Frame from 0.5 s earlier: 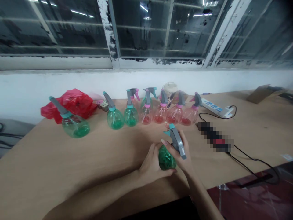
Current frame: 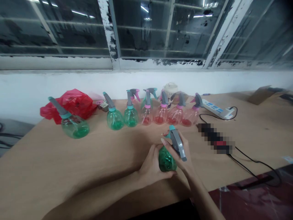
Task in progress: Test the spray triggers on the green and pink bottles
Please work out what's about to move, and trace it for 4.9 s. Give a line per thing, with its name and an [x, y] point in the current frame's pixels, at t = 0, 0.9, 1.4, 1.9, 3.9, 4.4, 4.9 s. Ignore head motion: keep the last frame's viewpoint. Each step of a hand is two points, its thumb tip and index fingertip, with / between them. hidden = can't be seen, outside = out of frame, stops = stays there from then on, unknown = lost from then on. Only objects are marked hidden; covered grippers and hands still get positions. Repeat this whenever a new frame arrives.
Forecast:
green spray bottle: [169, 155] [169, 155] [168, 155] [169, 155] [101, 141] [98, 131] [95, 122]
right hand: [163, 142]/[166, 135] [164, 143]/[169, 132] [164, 140]/[167, 139] [165, 142]/[171, 129] [163, 169]/[162, 160] [164, 169]/[162, 165] [164, 169]/[162, 165]

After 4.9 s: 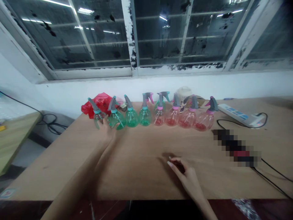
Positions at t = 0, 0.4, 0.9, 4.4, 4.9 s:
green spray bottle: [131, 115] [131, 115] [131, 115] [186, 161] [183, 157]
right hand: [171, 164]/[170, 161] [171, 163]/[170, 161] [171, 162]/[170, 160] [181, 145]/[184, 139] [178, 142]/[181, 136]

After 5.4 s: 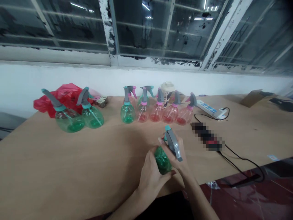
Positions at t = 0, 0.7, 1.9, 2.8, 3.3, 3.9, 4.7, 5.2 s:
green spray bottle: [164, 156] [164, 151] [164, 149] [163, 149] [160, 145] [159, 142] [161, 144] [158, 138]
right hand: [160, 140]/[162, 139] [160, 135]/[165, 128] [159, 135]/[165, 128] [160, 133]/[162, 132] [155, 130]/[158, 127] [154, 130]/[153, 125] [156, 130]/[157, 130] [153, 140]/[157, 132]

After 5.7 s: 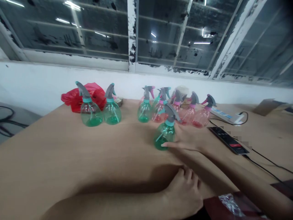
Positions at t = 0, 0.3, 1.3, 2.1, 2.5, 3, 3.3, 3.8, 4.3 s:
green spray bottle: [166, 132] [138, 125] [128, 111] [129, 110] stops
green spray bottle: [145, 109] [145, 109] [145, 109] [145, 109] [145, 109] [145, 109] [145, 110] [145, 114] [170, 127]
left hand: [199, 191]/[194, 177] [197, 181]/[191, 171] [185, 162]/[181, 158] [185, 163]/[182, 159] [184, 162]/[181, 159] [185, 163]/[181, 159] [185, 163]/[181, 157] [186, 164]/[182, 163] [179, 148]/[177, 150]
right hand: [164, 144]/[167, 127] [132, 136]/[142, 121] [120, 119]/[132, 103] [125, 115]/[136, 94] [128, 115]/[135, 97] [136, 112]/[141, 107] [144, 108]/[150, 104] [140, 111]/[149, 107] [169, 130]/[172, 123]

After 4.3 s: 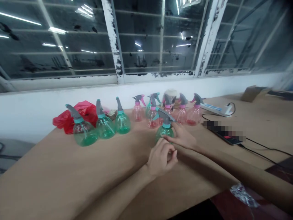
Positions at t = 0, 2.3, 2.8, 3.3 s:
green spray bottle: [165, 132] [178, 138] [179, 137] [179, 139]
left hand: [175, 152]/[174, 155] [184, 161]/[174, 136] stops
right hand: [164, 135]/[166, 128] [172, 128]/[170, 128] [175, 130]/[171, 126] unknown

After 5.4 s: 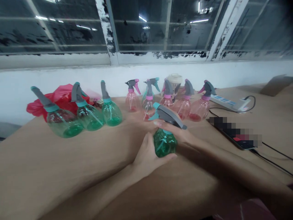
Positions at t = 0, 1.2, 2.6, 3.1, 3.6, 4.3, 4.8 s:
green spray bottle: [165, 138] [166, 139] [165, 140] [166, 139] [150, 127] [134, 117] [128, 111]
left hand: [174, 156]/[160, 127] [175, 158]/[161, 127] [175, 160]/[164, 128] [176, 159]/[162, 128] [157, 141]/[144, 122] [137, 130]/[125, 114] [136, 131]/[127, 115]

